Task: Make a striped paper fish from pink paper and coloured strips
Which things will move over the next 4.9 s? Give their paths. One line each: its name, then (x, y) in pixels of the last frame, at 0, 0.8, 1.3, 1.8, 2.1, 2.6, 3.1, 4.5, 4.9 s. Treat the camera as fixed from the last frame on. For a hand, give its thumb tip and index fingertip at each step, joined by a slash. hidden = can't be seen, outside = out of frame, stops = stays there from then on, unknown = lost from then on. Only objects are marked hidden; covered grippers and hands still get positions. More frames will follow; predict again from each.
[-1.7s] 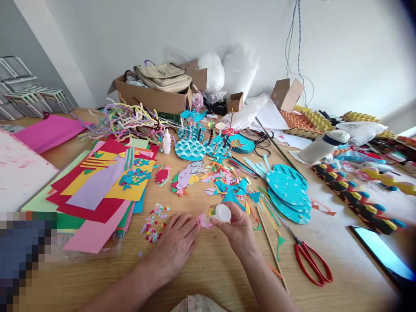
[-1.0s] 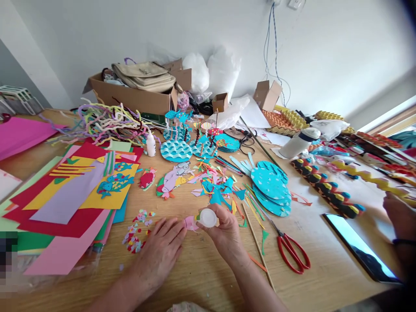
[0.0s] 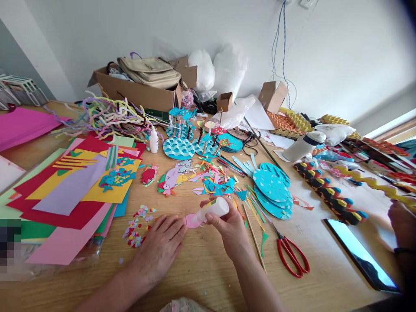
white glue bottle: (214, 209) (209, 215) (208, 215) (207, 215) (209, 219) (206, 217) (202, 214) (202, 214) (205, 223)
right hand: (206, 213)/(208, 202) (199, 222)/(201, 210) (198, 220)/(201, 211) (197, 220)/(200, 211) (199, 223)/(201, 214) (195, 222)/(197, 213) (192, 219)/(195, 210) (191, 219)/(195, 210) (194, 228)/(197, 219)

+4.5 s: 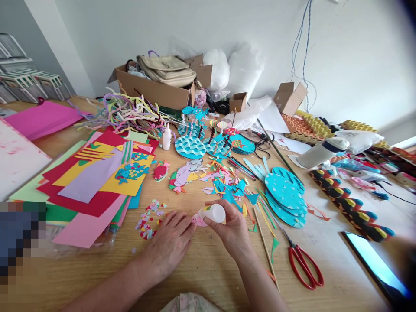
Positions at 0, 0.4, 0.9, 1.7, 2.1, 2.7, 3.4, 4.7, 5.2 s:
white glue bottle: (214, 213) (217, 223) (216, 223) (218, 216) (223, 215) (225, 217) (227, 214) (227, 222) (222, 215)
right hand: (203, 217)/(206, 209) (206, 227)/(209, 217) (205, 227)/(208, 217) (207, 218)/(210, 210) (212, 217)/(215, 210) (213, 218)/(215, 212) (220, 217)/(224, 210) (215, 223)/(217, 216) (211, 217)/(214, 211)

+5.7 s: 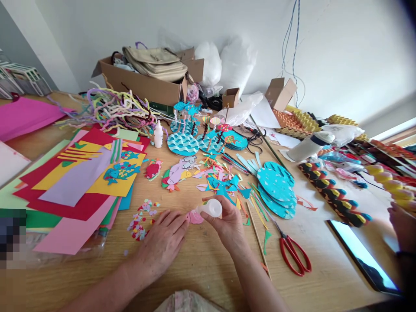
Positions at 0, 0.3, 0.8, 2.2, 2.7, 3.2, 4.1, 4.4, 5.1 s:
white glue bottle: (211, 208) (209, 208) (207, 209) (220, 218) (221, 215) stops
right hand: (203, 212)/(206, 204) (200, 212)/(204, 204) (196, 213)/(200, 206) (209, 221)/(212, 212) (212, 218)/(214, 211) (211, 221)/(214, 215) (212, 215)/(215, 207) (211, 215)/(216, 208) (207, 216)/(211, 210)

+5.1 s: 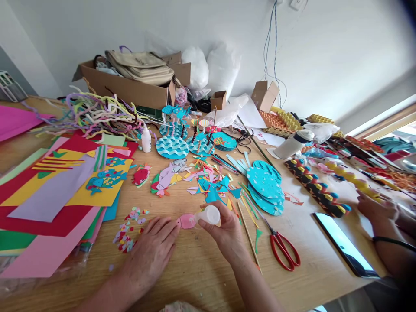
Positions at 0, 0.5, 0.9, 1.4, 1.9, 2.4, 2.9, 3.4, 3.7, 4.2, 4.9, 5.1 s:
white glue bottle: (209, 216) (207, 216) (204, 221) (210, 221) (198, 224) (214, 218) (210, 214) (206, 210) (196, 211) (195, 215) (214, 215) (210, 217)
right hand: (196, 220)/(200, 213) (194, 220)/(199, 212) (193, 227)/(198, 218) (198, 226)/(203, 219) (190, 230)/(194, 222) (202, 223)/(205, 212) (199, 218)/(204, 211) (195, 215)/(200, 209) (187, 214)/(191, 208) (184, 222)/(190, 214) (204, 219)/(208, 211) (199, 222)/(205, 214)

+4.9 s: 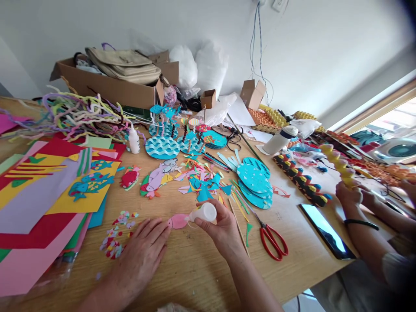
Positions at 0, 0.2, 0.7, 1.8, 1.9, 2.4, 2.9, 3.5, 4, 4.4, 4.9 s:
white glue bottle: (205, 213) (200, 216) (200, 215) (198, 215) (192, 218) (198, 213) (203, 216) (196, 215) (197, 218) (185, 214) (185, 221)
right hand: (194, 218)/(199, 210) (190, 221)/(195, 214) (186, 220)/(190, 212) (188, 221)/(193, 213) (184, 222)/(189, 214) (184, 221)/(189, 212) (192, 221)/(197, 212) (184, 223)/(189, 213) (187, 222)/(192, 212) (174, 221)/(180, 212) (175, 227)/(180, 217)

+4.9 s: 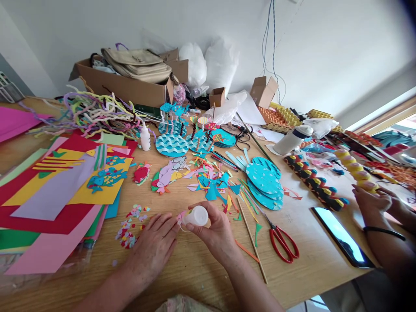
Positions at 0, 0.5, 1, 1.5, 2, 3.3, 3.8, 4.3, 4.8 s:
white glue bottle: (196, 217) (198, 214) (200, 217) (200, 215) (196, 210) (202, 208) (198, 208) (202, 212) (236, 202)
right hand: (186, 222)/(190, 213) (188, 219)/(192, 212) (190, 225)/(193, 214) (189, 222)/(192, 211) (188, 215)/(192, 206) (192, 214)/(197, 207) (186, 213)/(190, 206) (193, 219)/(198, 208) (243, 199)/(240, 196)

